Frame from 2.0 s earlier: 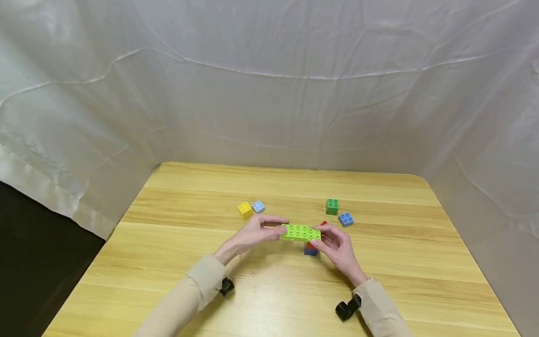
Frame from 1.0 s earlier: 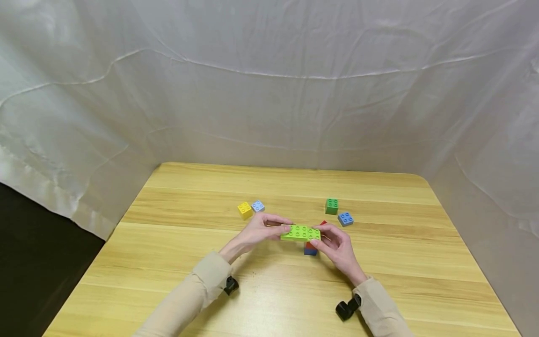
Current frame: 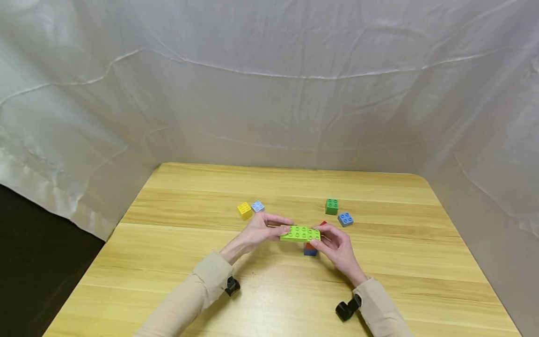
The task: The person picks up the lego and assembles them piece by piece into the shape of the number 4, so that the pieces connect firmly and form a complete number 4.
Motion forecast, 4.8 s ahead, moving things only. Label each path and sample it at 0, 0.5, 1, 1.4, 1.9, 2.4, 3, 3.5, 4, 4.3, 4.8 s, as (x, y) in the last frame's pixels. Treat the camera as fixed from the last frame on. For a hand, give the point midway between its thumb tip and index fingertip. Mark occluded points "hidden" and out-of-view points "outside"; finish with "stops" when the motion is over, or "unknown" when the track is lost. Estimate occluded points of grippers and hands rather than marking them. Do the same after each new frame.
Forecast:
left hand: (292, 227) (292, 227) (300, 232) stops
right hand: (314, 236) (314, 235) (314, 235) (314, 236) (326, 232) (330, 226) (327, 226) (326, 226) (327, 226) (328, 226) (331, 223)

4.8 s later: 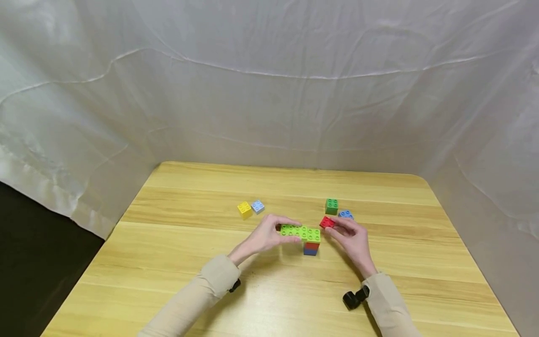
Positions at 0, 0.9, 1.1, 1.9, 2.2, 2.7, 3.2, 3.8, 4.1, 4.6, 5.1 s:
flat red lego brick: (328, 223) (321, 228) (318, 230) (314, 232) stops
right hand: (331, 223) (324, 229) (322, 231) (317, 233) stops

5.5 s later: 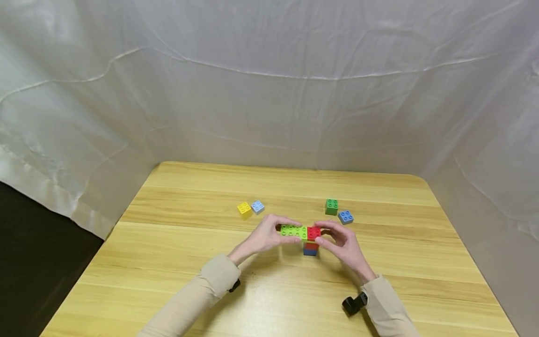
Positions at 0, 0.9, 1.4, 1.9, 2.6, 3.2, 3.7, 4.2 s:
dark green square lego brick: (332, 207) (332, 207) (332, 207) (332, 208) (330, 208) (321, 221) (316, 227) (315, 228)
right hand: (319, 231) (337, 205) (336, 205) (336, 205) (334, 207) (326, 221) (321, 227) (320, 228)

